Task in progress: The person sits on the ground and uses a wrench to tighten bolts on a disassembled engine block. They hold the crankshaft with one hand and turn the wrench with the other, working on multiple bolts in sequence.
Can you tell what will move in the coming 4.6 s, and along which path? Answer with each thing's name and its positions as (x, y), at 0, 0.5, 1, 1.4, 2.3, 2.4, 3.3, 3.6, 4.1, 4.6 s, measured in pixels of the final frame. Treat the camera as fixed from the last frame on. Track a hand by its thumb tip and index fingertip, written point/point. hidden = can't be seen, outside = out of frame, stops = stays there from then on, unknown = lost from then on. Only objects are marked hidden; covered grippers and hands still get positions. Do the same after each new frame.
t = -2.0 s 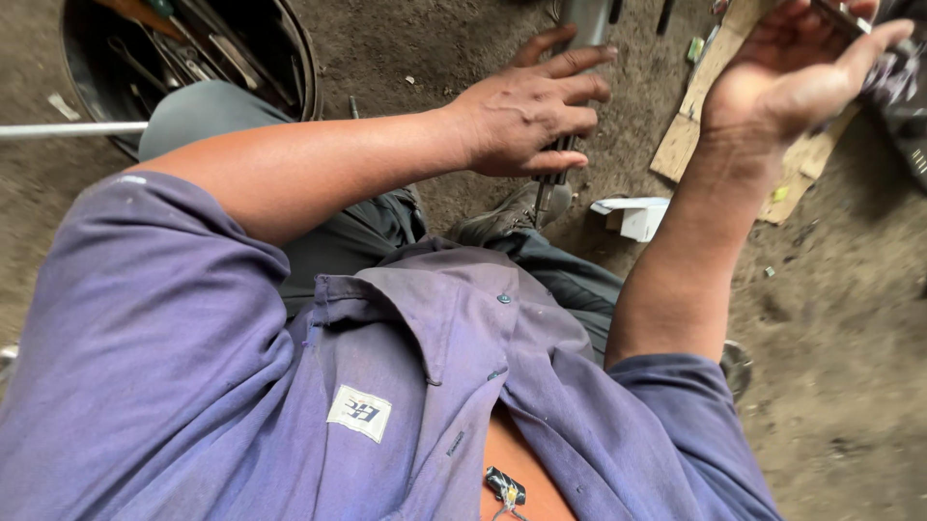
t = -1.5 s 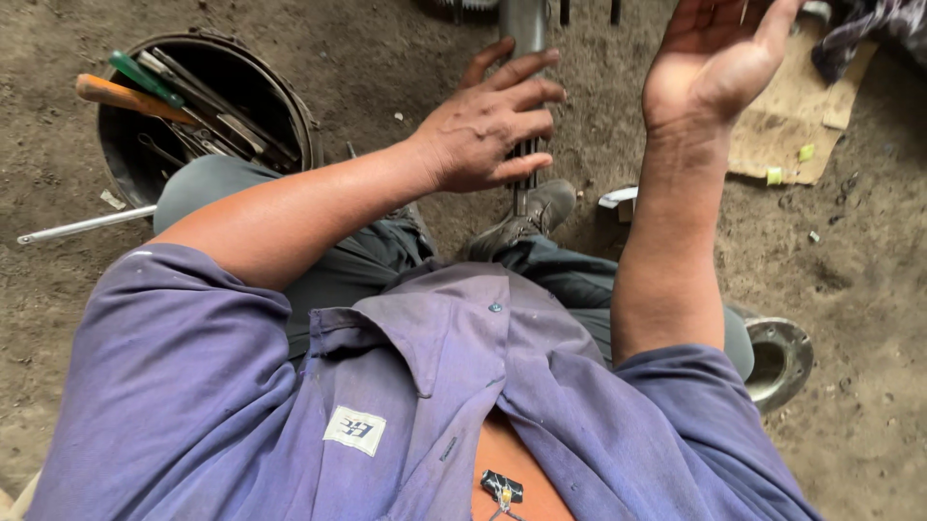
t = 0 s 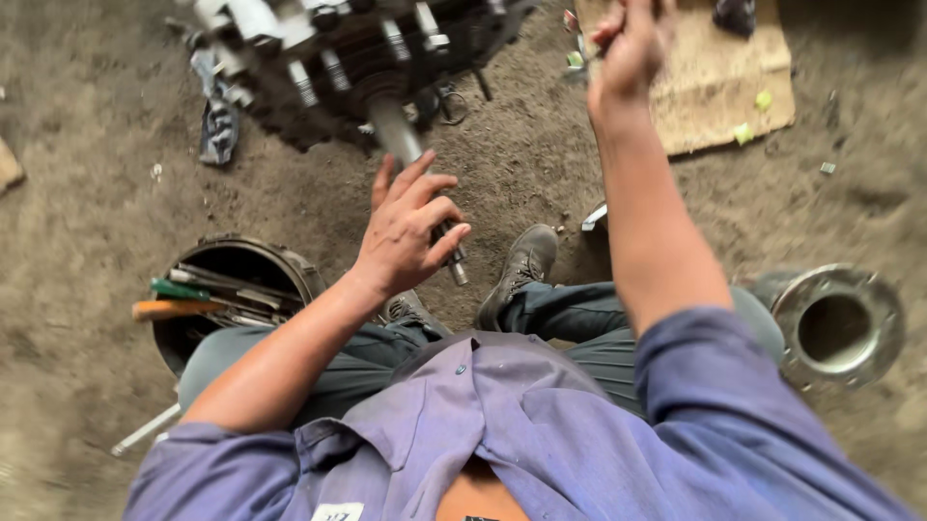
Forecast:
silver combination wrench: (620, 32) (618, 24) outside outside (461, 71) outside (565, 10) (576, 3) (569, 1) outside
left hand: (468, 232)/(456, 221) (498, 239)/(490, 221) (507, 240)/(496, 215) (500, 261)/(485, 215) (502, 257)/(488, 217) (503, 256)/(486, 218) (488, 190)/(493, 199) (499, 197)/(494, 205) (454, 174)/(474, 161) (478, 170)/(446, 142)
right hand: outside (602, 19)/(588, 35) outside outside (451, 65)/(453, 79) outside outside/(599, 0) outside outside outside/(513, 5)

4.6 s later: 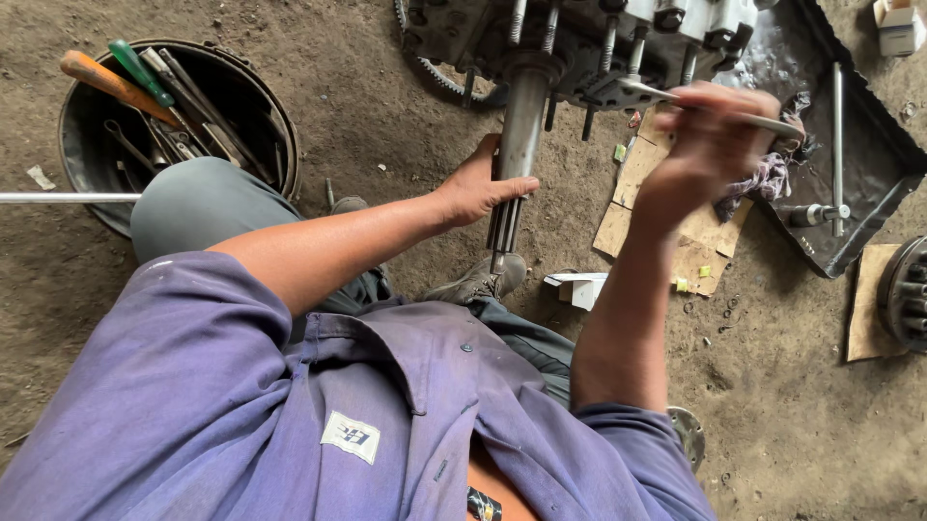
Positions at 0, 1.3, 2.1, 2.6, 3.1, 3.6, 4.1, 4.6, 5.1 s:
silver combination wrench: (711, 109) (681, 121) (711, 128) (708, 112) (734, 127) (705, 114) (727, 125) (707, 117) (637, 127)
left hand: (537, 185)/(516, 142) (590, 160)/(614, 64) (593, 146)/(608, 60) (585, 134)/(601, 61) (579, 129)/(607, 79) (574, 124)/(587, 114) (568, 164)/(565, 166) (591, 161)/(580, 152) (570, 169)/(584, 157)
right hand: (730, 106)/(691, 101) (739, 134)/(712, 123) (784, 147)/(745, 137) (769, 122)/(730, 113) (777, 135)/(732, 132) (770, 122)/(730, 116) (751, 134)/(714, 129) (774, 127)/(741, 117) (625, 130)/(609, 139)

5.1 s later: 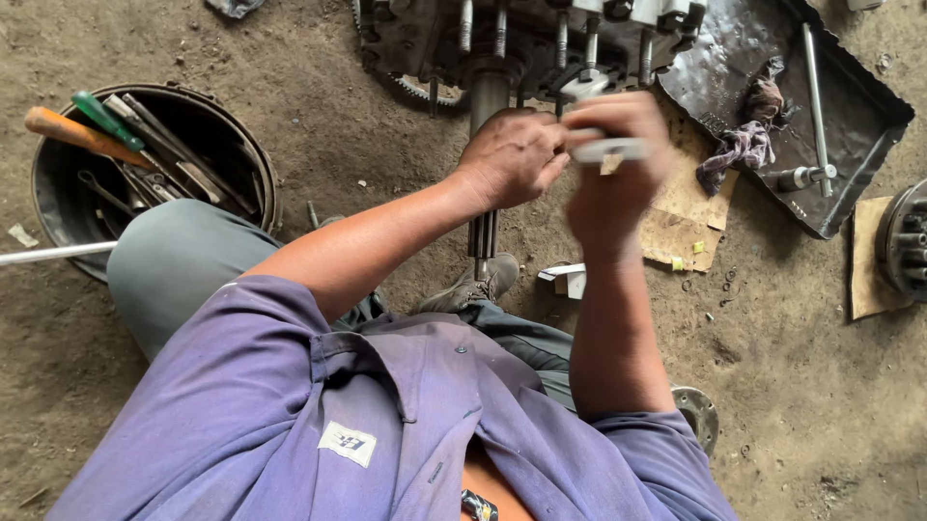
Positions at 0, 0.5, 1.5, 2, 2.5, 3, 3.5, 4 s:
silver combination wrench: (600, 119) (676, 98) (684, 99) (529, 108) (688, 98) (529, 103) (698, 92) (674, 92)
left hand: (547, 164)/(560, 150) (562, 157)/(547, 155) (563, 157)/(548, 154) (551, 156)/(549, 147) (566, 156)/(552, 155) (559, 153)/(559, 144) (562, 159)/(547, 155) (564, 159)/(558, 140)
right hand: (588, 124)/(575, 134) (737, 105)/(701, 98) (744, 107)/(707, 100) (497, 135)/(496, 127) (747, 104)/(708, 97) (479, 145)/(485, 135) (769, 96)/(730, 84) (730, 93)/(695, 85)

